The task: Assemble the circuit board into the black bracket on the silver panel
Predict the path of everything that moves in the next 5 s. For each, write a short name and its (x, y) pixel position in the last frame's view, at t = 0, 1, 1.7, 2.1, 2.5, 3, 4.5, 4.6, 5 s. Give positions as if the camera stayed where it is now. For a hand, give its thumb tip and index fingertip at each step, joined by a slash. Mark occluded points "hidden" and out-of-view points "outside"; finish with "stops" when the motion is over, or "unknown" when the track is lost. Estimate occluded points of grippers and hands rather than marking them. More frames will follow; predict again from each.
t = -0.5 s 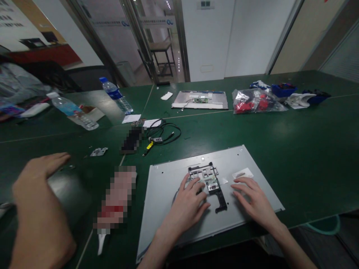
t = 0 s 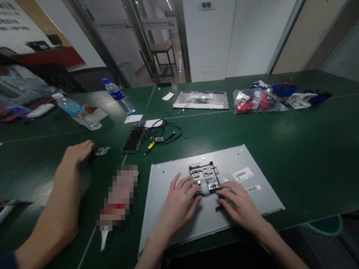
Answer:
large silver panel with black bracket: (205, 195) (205, 195) (205, 195) (205, 195) (205, 195) (205, 195) (311, 170) (317, 169) (320, 166)
small green circuit board with ribbon cable: (200, 189) (197, 190) (199, 189) (199, 188) (199, 187) (311, 161) stops
left hand: (199, 197)/(202, 191) (167, 214)/(169, 206) (202, 205)/(204, 199) (206, 206)/(206, 204) (204, 208)/(205, 207) (169, 219)/(164, 203) (197, 222)/(201, 207) (197, 223)/(201, 209) (199, 226)/(203, 211)
right hand: (222, 200)/(216, 194) (204, 186)/(201, 186) (207, 190)/(205, 192) (204, 183)/(203, 184) (201, 181)/(199, 180) (225, 181)/(222, 173) (265, 174)/(267, 172) (276, 173)/(277, 173) unknown

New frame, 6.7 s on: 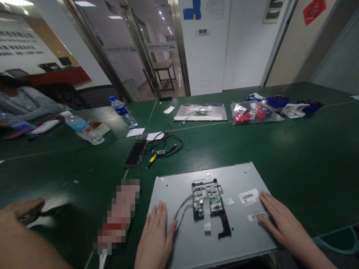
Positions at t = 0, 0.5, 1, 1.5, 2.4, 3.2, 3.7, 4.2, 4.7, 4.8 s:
large silver panel with black bracket: (211, 216) (200, 207) (201, 196) stops
small green circuit board with ribbon cable: (203, 206) (203, 206) (203, 206) (194, 192) (182, 178) (186, 184) (189, 183) stops
left hand: (174, 223)/(165, 206) (170, 211)/(158, 197) (176, 200)/(167, 186) (201, 186)/(202, 177) (193, 184)/(195, 179) (198, 187)/(197, 182) (197, 185)/(197, 183) (197, 186)/(199, 187) stops
right hand: (261, 219)/(260, 196) (247, 205)/(247, 185) (246, 197)/(246, 179) (219, 184)/(215, 175) (212, 180)/(207, 175) (206, 204)/(206, 204) (204, 203)/(207, 204) (205, 204)/(205, 199) (203, 208)/(203, 205) (203, 208)/(203, 205)

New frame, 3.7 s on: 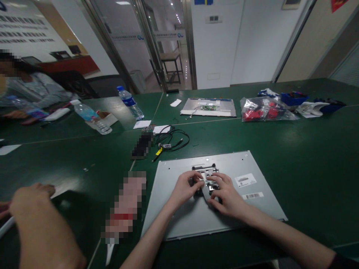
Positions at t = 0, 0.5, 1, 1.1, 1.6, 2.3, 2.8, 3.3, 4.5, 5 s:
left hand: (203, 183)/(203, 181) (203, 183)/(205, 184) (203, 183)/(205, 183) (203, 182)/(205, 183) (204, 183)/(203, 180) (207, 191)/(207, 185) (208, 197)/(207, 186) (209, 196)/(207, 185) (210, 197)/(207, 186) (207, 195)/(206, 187)
right hand: (210, 201)/(213, 202) (210, 202)/(211, 198) (209, 207)/(208, 203) (209, 206)/(209, 203) (212, 203)/(210, 203) (213, 201)/(210, 201) (222, 173)/(221, 177) (221, 174)/(221, 177) (223, 176)/(222, 177) (221, 178)/(220, 179)

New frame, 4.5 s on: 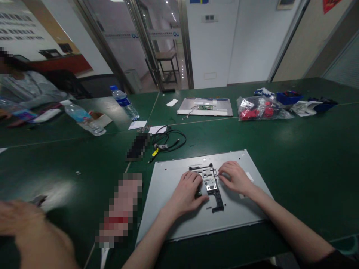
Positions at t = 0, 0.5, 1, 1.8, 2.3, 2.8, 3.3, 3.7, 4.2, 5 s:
right hand: (221, 176)/(220, 177) (218, 178)/(217, 179) (218, 178)/(217, 180) (218, 179)/(217, 180) (218, 179)/(217, 181) (218, 179)/(217, 181) (217, 180)/(217, 181) (218, 180)/(217, 182) (217, 181)/(216, 182) (214, 186)/(212, 186)

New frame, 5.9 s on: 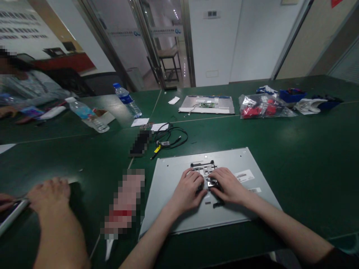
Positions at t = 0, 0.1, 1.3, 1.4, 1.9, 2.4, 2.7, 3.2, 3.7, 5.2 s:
small green circuit board with ribbon cable: (203, 184) (202, 184) (202, 188) stops
left hand: (206, 190)/(205, 187) (206, 191)/(204, 187) (206, 194)/(206, 189) (206, 194)/(206, 188) (207, 195)/(207, 188) (207, 197)/(207, 189) (208, 200)/(208, 189) (211, 202)/(208, 189) (213, 202)/(209, 187) (205, 193)/(207, 186)
right hand: (213, 189)/(208, 180) (213, 189)/(208, 180) (213, 188)/(210, 185) (212, 188)/(209, 185) (212, 190)/(207, 183) (210, 192)/(205, 183) (210, 193)/(204, 182) (212, 198)/(208, 195) (210, 203)/(207, 200) (210, 201)/(207, 199)

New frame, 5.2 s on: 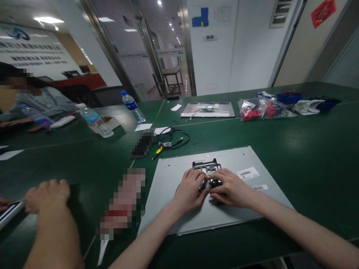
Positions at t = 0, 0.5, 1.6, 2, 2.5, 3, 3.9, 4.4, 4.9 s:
right hand: (212, 196)/(210, 195) (212, 196)/(210, 195) (214, 192)/(207, 184) (214, 192)/(206, 183) (214, 192)/(210, 190) (214, 194)/(213, 195) (216, 193)/(212, 193) (216, 194)/(209, 190) (215, 195)/(208, 188)

